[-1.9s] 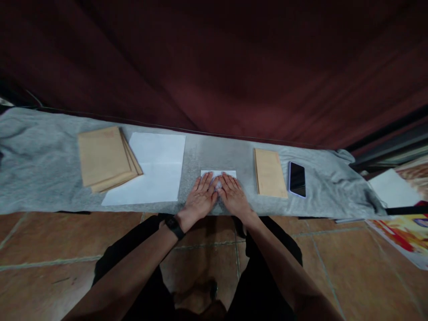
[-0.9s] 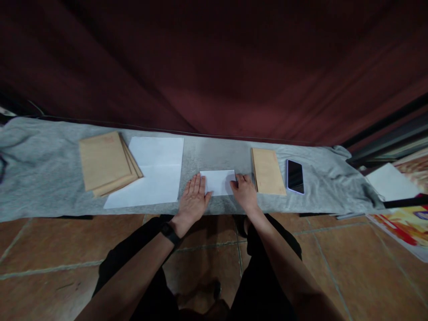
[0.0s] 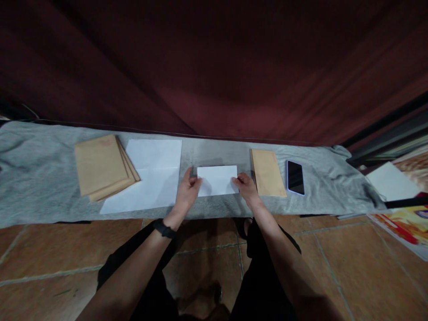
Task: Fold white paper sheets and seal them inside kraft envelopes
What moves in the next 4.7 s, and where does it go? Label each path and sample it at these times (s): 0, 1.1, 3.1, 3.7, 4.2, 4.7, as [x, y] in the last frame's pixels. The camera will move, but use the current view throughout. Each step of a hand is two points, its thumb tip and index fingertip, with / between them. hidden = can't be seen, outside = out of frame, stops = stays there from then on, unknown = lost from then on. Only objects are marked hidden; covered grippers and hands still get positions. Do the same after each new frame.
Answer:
kraft envelope: [101, 164] [101, 164] hidden [203, 173] stops
left hand: [200, 180]/[192, 169] [199, 190]/[204, 183] unknown
right hand: [233, 179]/[235, 182] [216, 192]/[216, 178] [220, 190]/[221, 178] [224, 181]/[220, 178] [227, 182]/[225, 182] [229, 178]/[226, 177]

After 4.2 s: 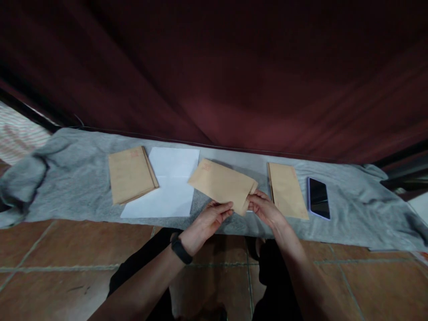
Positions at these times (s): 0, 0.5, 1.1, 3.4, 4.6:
kraft envelope: [223, 185] [223, 187] [223, 200] [222, 200] [193, 187]
left hand: [234, 205]/[229, 201] [237, 218]/[241, 191] [230, 220]/[238, 185] [224, 214]/[240, 188] [204, 197]/[204, 168]
right hand: [245, 197]/[241, 196] [246, 193]/[243, 191] [247, 198]/[243, 196] [251, 199]/[248, 196] [223, 204]/[224, 190]

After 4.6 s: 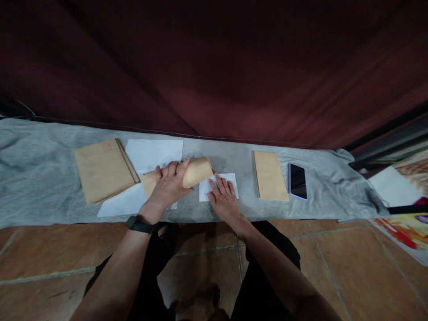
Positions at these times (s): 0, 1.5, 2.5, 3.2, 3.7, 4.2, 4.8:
kraft envelope: [177, 179] [164, 176] [129, 180] [130, 184] stops
left hand: [190, 189]/[188, 159] [181, 184]/[178, 155] [151, 187]/[137, 160] [217, 202]/[214, 185] [213, 200]/[210, 183] stops

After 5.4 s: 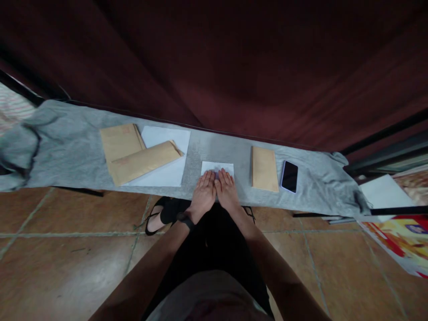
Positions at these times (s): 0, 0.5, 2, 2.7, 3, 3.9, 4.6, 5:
kraft envelope: [145, 162] [145, 162] [145, 162] [145, 162] [145, 162] [145, 158] [176, 174] [177, 174]
left hand: [213, 187]/[215, 174] [214, 191]/[212, 179] [209, 180]/[207, 170] [212, 183]/[210, 172] [212, 183]/[210, 172] [169, 164]/[162, 140] [194, 187]/[196, 158] [193, 183]/[196, 155]
right hand: [217, 183]/[218, 173] [220, 191]/[222, 179] [230, 177]/[229, 169] [231, 179]/[228, 175] [230, 178]/[228, 176] [230, 178]/[228, 178] [232, 178]/[230, 177] [238, 177]/[236, 175]

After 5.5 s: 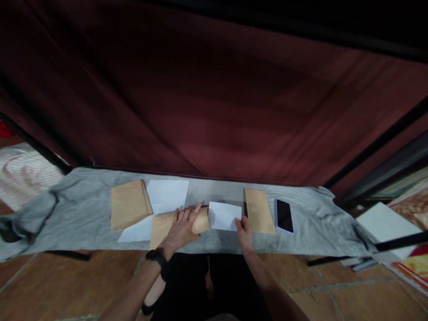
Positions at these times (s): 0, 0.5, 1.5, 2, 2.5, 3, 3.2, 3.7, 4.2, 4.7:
folded white paper sheet: [225, 217] [227, 216] [224, 223] [222, 224] [222, 225] [222, 226] [223, 225] [224, 223] [224, 224] hidden
kraft envelope: [180, 226] [181, 225] [179, 230] [181, 230] [188, 229] [192, 230] [195, 230] stops
left hand: [196, 233]/[199, 205] [198, 230]/[201, 203] [195, 240]/[200, 209] [196, 239]/[202, 209] [201, 241]/[208, 210] [205, 243]/[214, 213] [207, 243]/[216, 213] [211, 243]/[219, 214] stops
right hand: [237, 219]/[236, 219] [237, 220]/[236, 220] [237, 226]/[236, 227] [235, 225]/[232, 226] [234, 222]/[231, 224] [225, 225]/[223, 230] [224, 225]/[221, 231] [223, 225]/[221, 231] [221, 225]/[219, 229] [223, 226]/[220, 224]

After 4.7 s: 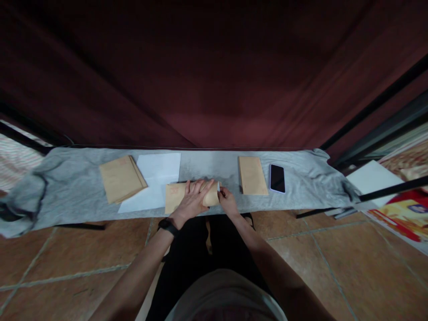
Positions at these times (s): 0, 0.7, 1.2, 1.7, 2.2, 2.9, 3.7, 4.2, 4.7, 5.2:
kraft envelope: [192, 197] [193, 196] [194, 196] [195, 193] [201, 179] [203, 180] [203, 182] stops
left hand: [208, 206]/[212, 181] [207, 206]/[213, 182] [208, 206]/[214, 182] [207, 206]/[215, 182] [203, 193]/[202, 193] [212, 195]/[208, 193] [207, 197]/[196, 192] [201, 193]/[200, 184] [209, 175]/[210, 166] [210, 191]/[213, 181]
right hand: [217, 192]/[214, 191] [219, 192]/[217, 194] [220, 193]/[221, 194] [219, 193]/[219, 193] [221, 191]/[223, 192] [220, 191]/[220, 190] [221, 193]/[219, 187] [215, 202]/[210, 194] stops

